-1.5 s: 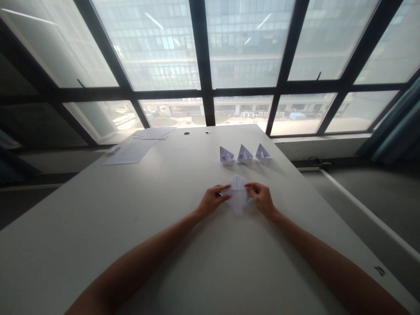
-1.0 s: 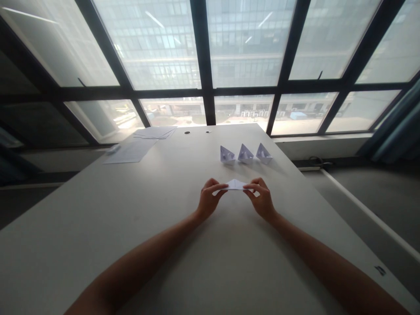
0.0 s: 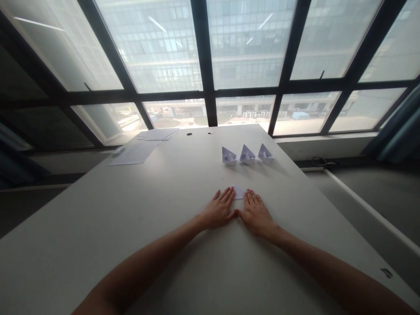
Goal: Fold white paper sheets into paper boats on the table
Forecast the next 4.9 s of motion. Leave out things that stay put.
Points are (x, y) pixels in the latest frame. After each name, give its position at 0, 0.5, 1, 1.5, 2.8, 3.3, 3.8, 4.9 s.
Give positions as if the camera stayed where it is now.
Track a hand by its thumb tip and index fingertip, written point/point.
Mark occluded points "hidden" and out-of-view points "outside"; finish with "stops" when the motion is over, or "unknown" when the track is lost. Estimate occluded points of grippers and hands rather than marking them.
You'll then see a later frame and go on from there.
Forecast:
left hand: (238, 212)/(237, 192) (239, 212)/(239, 193) (228, 197)/(224, 184) (236, 202)/(234, 187) (237, 206)/(237, 190) (237, 205)/(239, 191) (237, 203)/(239, 194) (240, 210)/(244, 197)
right hand: (236, 209)/(244, 193) (237, 206)/(238, 192) (237, 208)/(239, 194) (240, 204)/(238, 193) (239, 205)/(234, 194) (240, 203)/(237, 191) (241, 201)/(236, 194) (249, 198)/(243, 186)

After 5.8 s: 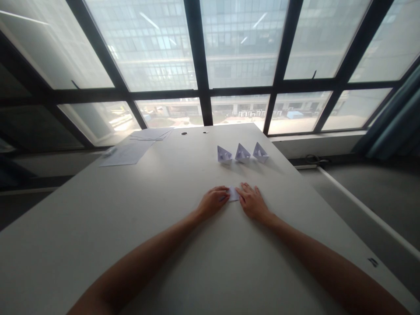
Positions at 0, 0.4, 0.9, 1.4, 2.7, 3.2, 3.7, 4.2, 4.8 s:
left hand: (229, 196)/(232, 195) (229, 199)/(235, 191) (232, 202)/(235, 189) (226, 197)/(233, 188) (230, 201)/(235, 191) (229, 199)/(235, 192) (228, 196)/(235, 190) (226, 194)/(232, 184) (226, 192)/(231, 192)
right hand: (241, 197)/(236, 188) (240, 198)/(236, 188) (235, 202)/(229, 197) (234, 204)/(228, 199) (236, 203)/(230, 194) (236, 203)/(228, 197) (237, 199)/(233, 190) (240, 193)/(237, 183) (234, 202)/(227, 193)

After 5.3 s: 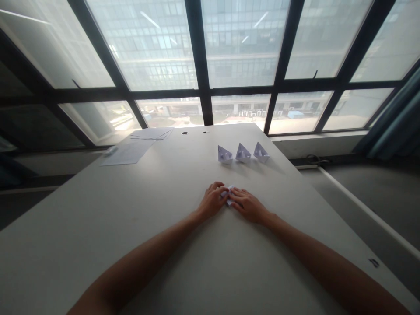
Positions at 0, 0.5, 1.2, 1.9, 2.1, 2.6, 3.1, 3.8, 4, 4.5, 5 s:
white folded paper boat: (228, 196) (234, 193) (234, 192) (234, 210) (234, 212) (232, 193) (230, 190) (230, 192) (231, 194) (231, 203) (231, 212)
left hand: (228, 195)/(231, 191) (233, 203)/(236, 197) (235, 200)/(231, 180) (236, 206)/(228, 211) (236, 208)/(229, 212) (235, 198)/(232, 197) (234, 199)/(231, 194) (233, 197)/(232, 200) (234, 199)/(233, 201) (235, 204)/(230, 208) (235, 206)/(224, 213)
right hand: (233, 204)/(227, 197) (238, 197)/(236, 189) (236, 199)/(236, 181) (235, 196)/(241, 203) (235, 196)/(238, 201) (233, 199)/(233, 191) (231, 203)/(235, 208) (233, 205)/(235, 210) (233, 202)/(236, 205) (235, 199)/(243, 205) (233, 199)/(236, 203)

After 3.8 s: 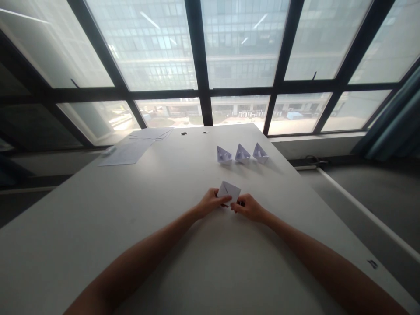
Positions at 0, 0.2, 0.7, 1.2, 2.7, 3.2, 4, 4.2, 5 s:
white folded paper boat: (229, 192) (230, 195) (230, 204) (230, 213) (228, 193) (226, 192) (232, 210) (232, 213) (232, 214)
left hand: (232, 198)/(231, 201) (233, 200)/(232, 202) (234, 205)/(229, 208) (234, 206)/(223, 214) (228, 190)/(229, 196) (227, 189)/(228, 193) (234, 201)/(228, 210) stops
right hand: (232, 205)/(234, 211) (233, 203)/(235, 206) (234, 200)/(243, 206) (232, 200)/(236, 204) (232, 205)/(234, 212) (234, 203)/(235, 209) (234, 201)/(239, 206) stops

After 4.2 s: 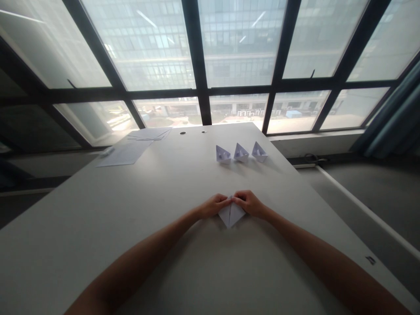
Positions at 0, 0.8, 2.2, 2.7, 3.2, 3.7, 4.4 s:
white folded paper boat: (231, 212) (231, 213) (230, 187) (227, 189) (228, 198) (231, 204) (232, 204)
left hand: (233, 200)/(226, 210) (233, 200)/(228, 210) (211, 178)/(214, 179) (222, 184)/(220, 177) (230, 194)/(228, 188) (232, 199)/(230, 196) (227, 188)/(229, 192)
right hand: (232, 199)/(236, 205) (234, 200)/(239, 206) (248, 180)/(248, 184) (245, 183)/(246, 186) (233, 200)/(233, 203) (233, 201)/(239, 207) (235, 200)/(243, 206)

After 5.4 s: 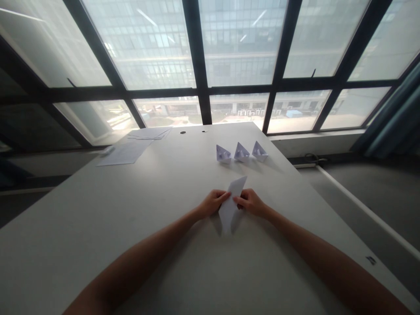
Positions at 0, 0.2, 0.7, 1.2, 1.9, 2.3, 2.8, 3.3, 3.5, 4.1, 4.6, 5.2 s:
white folded paper boat: (231, 204) (233, 201) (236, 194) (230, 209) (236, 216) (238, 218) (233, 202) (236, 190) (239, 187) (236, 196) (229, 197) (231, 196)
left hand: (232, 193)/(232, 204) (234, 196)/(232, 206) (234, 199)/(231, 209) (231, 194)/(226, 206) (228, 191)/(228, 201) (218, 180)/(226, 188) (233, 197)/(230, 207) (233, 197)/(232, 205) (232, 193)/(232, 204) (229, 191)/(228, 182) (232, 199)/(228, 179) (229, 195)/(230, 197)
right hand: (233, 198)/(238, 205) (235, 194)/(240, 202) (238, 189)/(243, 198) (231, 203)/(238, 210) (232, 206)/(242, 210) (233, 208)/(244, 210) (234, 194)/(239, 202) (239, 188)/(242, 197) (243, 183)/(246, 191) (242, 187)/(244, 194) (234, 191)/(237, 200) (239, 192)/(241, 194)

